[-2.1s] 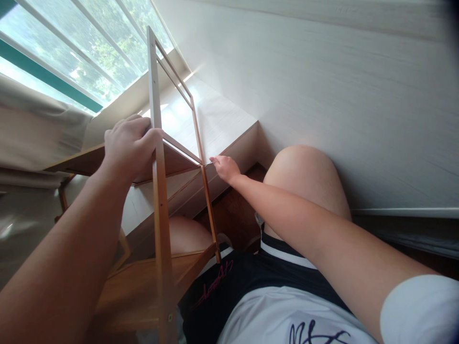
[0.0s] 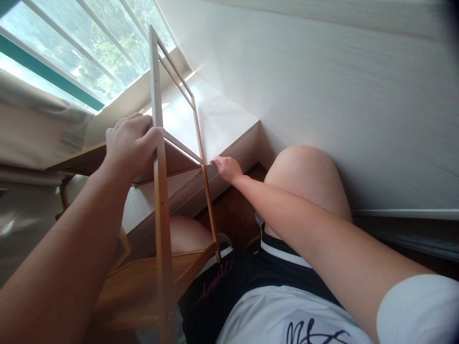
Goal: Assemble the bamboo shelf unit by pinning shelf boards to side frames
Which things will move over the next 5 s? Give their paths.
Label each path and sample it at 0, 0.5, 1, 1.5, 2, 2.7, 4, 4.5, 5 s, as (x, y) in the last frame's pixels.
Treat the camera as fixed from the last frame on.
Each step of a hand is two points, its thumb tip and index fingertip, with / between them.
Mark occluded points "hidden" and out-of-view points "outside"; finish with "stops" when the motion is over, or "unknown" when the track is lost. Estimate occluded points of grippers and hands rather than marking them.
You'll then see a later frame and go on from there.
bamboo shelf board: (100, 160) (100, 159) (100, 160) (100, 160) (100, 159) (100, 160) (99, 160) (96, 160) (89, 161)

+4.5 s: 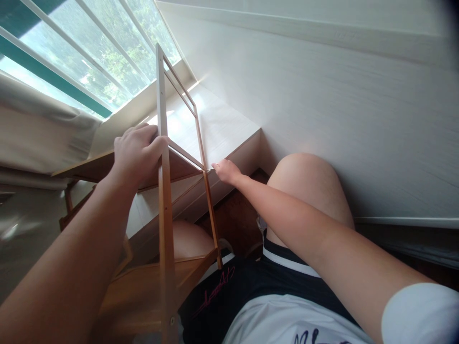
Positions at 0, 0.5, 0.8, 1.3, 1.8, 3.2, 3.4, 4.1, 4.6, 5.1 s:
bamboo side frame: (165, 185) (167, 187) (170, 183) (171, 178) (177, 176) (175, 171) (171, 172) (172, 156) (168, 148) (168, 156)
bamboo shelf board: (106, 167) (100, 168) (97, 170) (97, 174) (100, 173) (103, 167) (97, 170) (102, 152) (97, 148) (114, 164)
metal hex key: (213, 168) (211, 168) (211, 168) (211, 170) (212, 169) (212, 168) (215, 166) (202, 162) (202, 159) (200, 157)
left hand: (164, 138)/(153, 147) (164, 138)/(154, 149) (162, 138)/(156, 148) (163, 138)/(158, 148) (167, 136)/(162, 146) (166, 131)/(163, 139) (160, 128)/(159, 137) (160, 114)/(157, 124) (149, 100)/(154, 117) (124, 114)/(136, 115)
right hand: (212, 164)/(217, 170) (212, 166)/(216, 170) (211, 166)/(216, 175) (212, 164)/(216, 176) (215, 164)/(216, 173) (217, 162)/(218, 174) (218, 160)/(219, 172) (204, 156)/(211, 170) (203, 153)/(210, 168) (203, 150)/(210, 166)

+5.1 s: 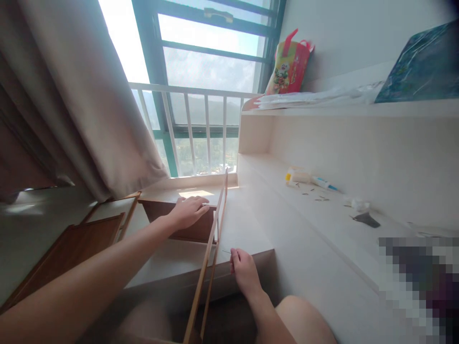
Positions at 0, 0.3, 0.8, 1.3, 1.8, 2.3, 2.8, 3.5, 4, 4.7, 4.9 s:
bamboo shelf board: (179, 226) (174, 217) (173, 216) (172, 218) (173, 218) (172, 220) (173, 217) (174, 215) (173, 215) (181, 213) (184, 211)
metal hex key: (228, 251) (266, 221) (324, 204) hidden hidden hidden hidden hidden hidden (320, 208) (320, 208)
small metal screw: hidden hidden hidden hidden hidden hidden hidden hidden (299, 182) (228, 210) (226, 205)
left hand: (208, 206)/(210, 204) (222, 210)/(215, 212) (222, 208)/(213, 214) (221, 207)/(214, 214) (222, 207)/(215, 214) (221, 209)/(215, 214) (221, 208)/(215, 213) (221, 208)/(214, 214) (221, 208)/(214, 214) (227, 216)/(214, 214) (226, 215)/(215, 214)
right hand: (233, 248)/(231, 264) (273, 219)/(270, 233) (325, 204)/(326, 207) (308, 190)/(305, 188) (306, 192)/(305, 189) (304, 193)/(303, 194) (307, 191)/(304, 191) (303, 194)/(303, 195) (305, 184)/(299, 183) (231, 205)/(233, 208) (229, 204)/(230, 207)

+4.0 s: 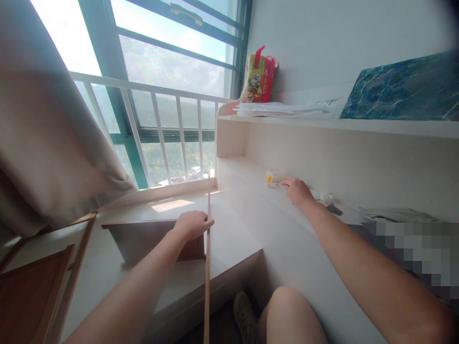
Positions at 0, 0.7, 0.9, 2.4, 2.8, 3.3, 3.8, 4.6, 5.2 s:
bamboo side frame: (208, 248) (206, 250) (205, 249) (206, 250) (205, 252) (205, 254) (204, 255) stops
bamboo shelf board: (154, 239) (166, 235) (170, 232) (175, 233) (173, 233) (172, 235) stops
small metal screw: (280, 183) (219, 221) (217, 216) (215, 222) stops
left hand: (210, 220)/(203, 227) (219, 228)/(204, 228) stops
right hand: (285, 185)/(280, 185) (223, 216)/(224, 218) (219, 215)/(220, 217) (215, 223)/(214, 221) (219, 222)/(215, 223) (217, 221)/(213, 224) (216, 219)/(215, 227) (216, 222)/(215, 223) (217, 216)/(214, 232)

